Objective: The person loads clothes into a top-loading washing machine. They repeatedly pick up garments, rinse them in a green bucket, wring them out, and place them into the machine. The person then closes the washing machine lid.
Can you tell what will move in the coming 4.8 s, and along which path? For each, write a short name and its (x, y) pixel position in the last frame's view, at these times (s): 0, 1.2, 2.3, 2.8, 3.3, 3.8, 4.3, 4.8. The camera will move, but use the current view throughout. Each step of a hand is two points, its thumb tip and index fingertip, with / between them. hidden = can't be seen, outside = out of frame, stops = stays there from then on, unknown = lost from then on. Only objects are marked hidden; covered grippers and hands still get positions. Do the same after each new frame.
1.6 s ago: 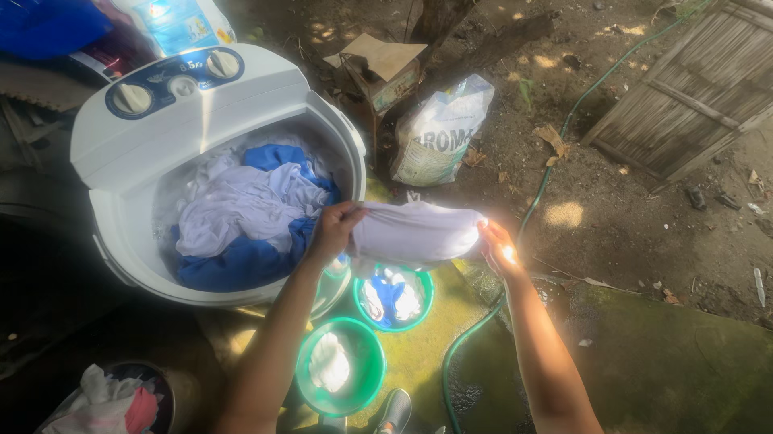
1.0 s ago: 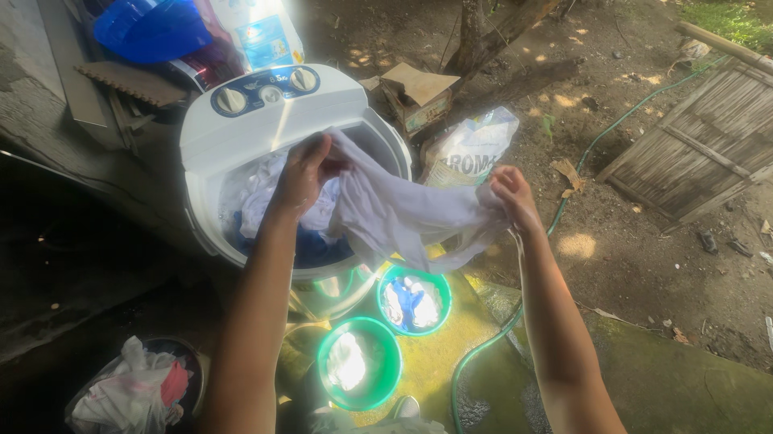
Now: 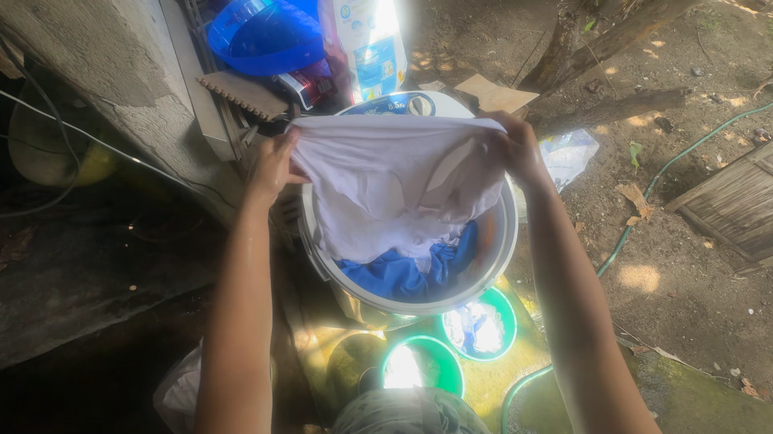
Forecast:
pale lavender-white garment: (399, 181) (396, 226) (388, 200) stops
off-white garment: (487, 332) (487, 332) (487, 332) (491, 320) (508, 313) (540, 299) (549, 269) (539, 274)
left hand: (302, 135)/(309, 142) (397, 266)/(388, 239) (511, 305)/(519, 295) (489, 307)/(485, 300) (514, 315)/(510, 308) (525, 300)/(524, 286) (492, 236)/(499, 226) (487, 221)/(483, 209)
right hand: (478, 135)/(474, 124) (425, 235)/(419, 221) (514, 322)/(522, 305) (484, 346)/(490, 323) (510, 329)/(520, 316) (560, 319)/(563, 312) (620, 298)/(619, 285) (619, 295)/(623, 276)

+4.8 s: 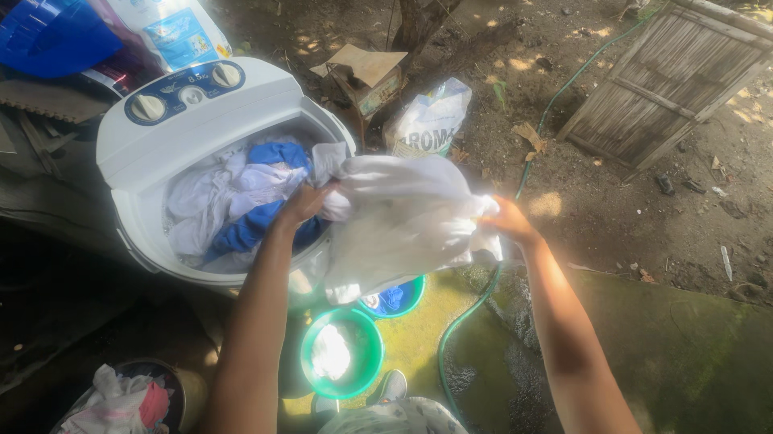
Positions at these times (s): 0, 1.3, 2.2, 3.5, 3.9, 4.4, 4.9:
off-white garment: (399, 219) (211, 224) (215, 260) hidden hidden hidden (211, 241)
white garment with pink trim: hidden hidden hidden (375, 289) (384, 266) (388, 283) (425, 247)
left hand: (333, 181)/(327, 169) (189, 236)/(185, 218) (193, 222)/(194, 193) (384, 295)/(381, 285) (384, 272)/(384, 264) (374, 288)/(376, 281) (404, 274)/(401, 263)
right hand: (483, 220)/(484, 201) (229, 213)/(232, 198) (254, 277)/(239, 265) (404, 326)/(408, 300) (388, 317)/(378, 303) (397, 291)/(399, 286) (426, 251)/(423, 252)

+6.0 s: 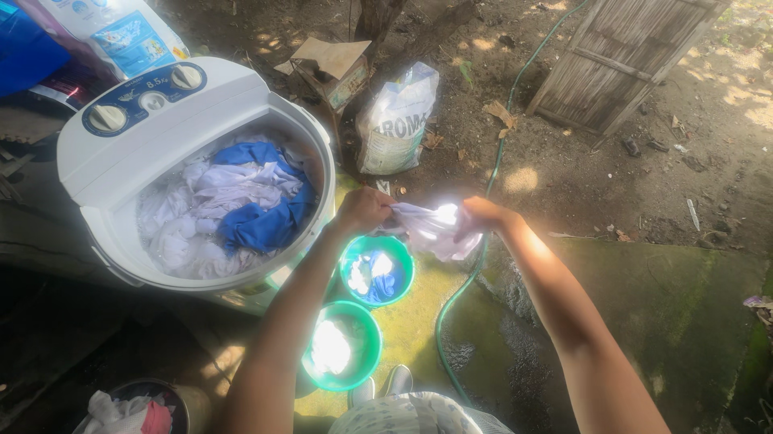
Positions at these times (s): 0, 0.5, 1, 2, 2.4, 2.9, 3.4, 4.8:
white garment with pink trim: (435, 227) (396, 234) (397, 216) (217, 161) (184, 222) (204, 253) (229, 272) hidden
left hand: (392, 212)/(400, 208) (369, 211)/(367, 198) (358, 200)/(357, 195) (292, 250)/(268, 208) (159, 222)/(164, 226) (195, 233)/(185, 210) (200, 234)/(192, 210) (379, 284)/(370, 270)
right hand: (452, 232)/(458, 220) (427, 197)/(434, 184) (393, 194)/(391, 187) (142, 24)/(129, 23) (187, 190)/(188, 191) (236, 282)/(218, 255) (257, 274)/(247, 262) (395, 296)/(388, 270)

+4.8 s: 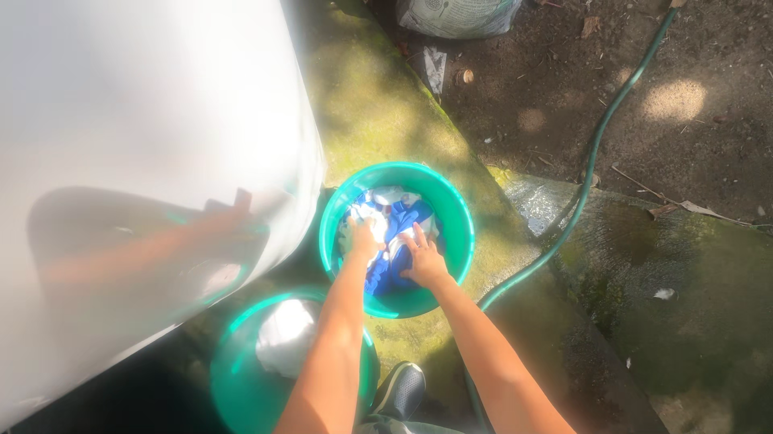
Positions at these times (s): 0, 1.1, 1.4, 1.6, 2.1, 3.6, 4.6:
plain white garment: (368, 227) (424, 264) (426, 268) (437, 233) (439, 245) outside outside
left hand: (386, 245)/(375, 218) (399, 270)/(415, 261) (432, 281)/(424, 260) (387, 238)/(384, 248) (372, 242)/(376, 244) outside (391, 356)/(392, 320)
right hand: (405, 278)/(401, 234) (452, 272)/(449, 265) (449, 268)/(439, 262) (509, 238)/(494, 236) (573, 255)/(571, 248) outside (415, 332)/(428, 292)

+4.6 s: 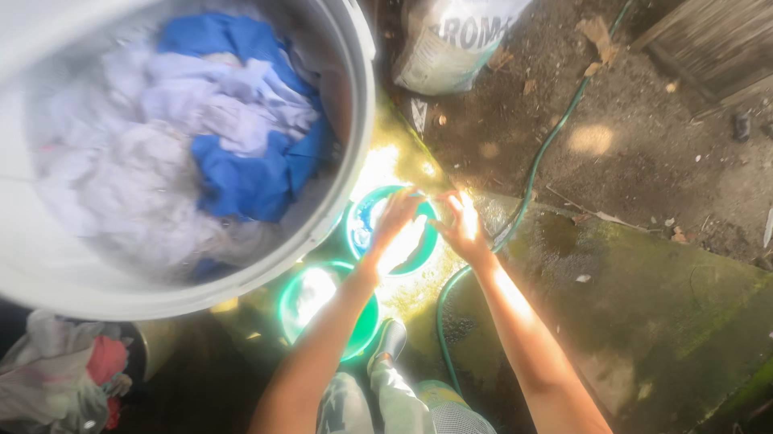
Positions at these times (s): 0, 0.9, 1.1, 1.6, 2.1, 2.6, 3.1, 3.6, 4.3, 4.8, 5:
white garment with blue trim: hidden (408, 203) (417, 194) (371, 180) (85, 184) (153, 198) (139, 197) stops
white garment with red trim: hidden hidden hidden hidden hidden hidden hidden hidden (398, 206) (406, 204) (421, 199)
left hand: (422, 216)/(424, 196) (407, 209)/(402, 203) (422, 199)/(419, 192) (320, 168)/(291, 172) (1, 195)/outside (81, 201)/(54, 166) (251, 177)/(230, 137) (409, 227)/(411, 215) (382, 216)/(381, 218) (378, 221)/(376, 216) (387, 222)/(384, 219)
right hand: (429, 222)/(437, 198) (415, 232)/(421, 210) (419, 229)/(432, 193) (413, 173)/(409, 153) (119, 137)/(94, 93) (204, 235)/(185, 216) (339, 205)/(324, 155) (431, 241)/(434, 214) (410, 202)/(407, 190) (421, 210)/(422, 205) (433, 197)/(436, 191)

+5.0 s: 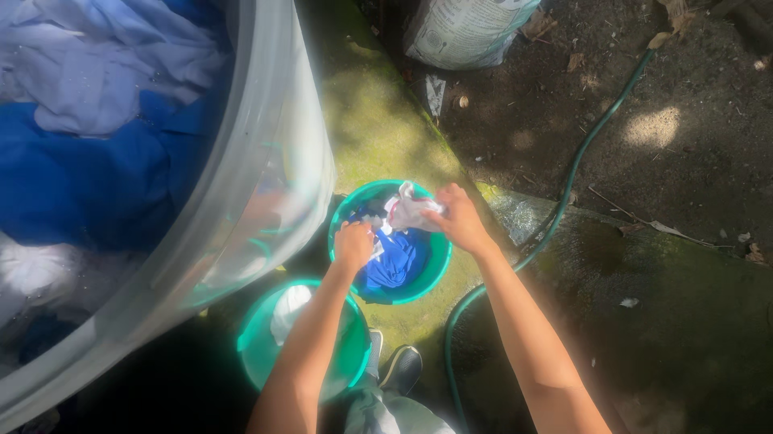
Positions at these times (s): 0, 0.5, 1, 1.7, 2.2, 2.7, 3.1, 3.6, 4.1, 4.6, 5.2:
white garment with red trim: (411, 212) (424, 235) (412, 315) hidden (17, 218) outside stops
small white garment: hidden hidden (378, 234) (378, 234) (378, 234) (378, 234) (378, 234) (379, 236) (406, 192) (122, 209) (217, 236)
left hand: (371, 236)/(368, 231) (398, 241)/(390, 213) (301, 302)/(297, 295) unknown
right hand: (423, 215)/(428, 206) (441, 251)/(434, 222) (590, 253)/(590, 216) outside (108, 261)/(80, 211) (369, 283)/(381, 217) (412, 279)/(411, 249) (384, 261)/(384, 246) (434, 204)/(436, 191) outside (184, 327)/(175, 297)

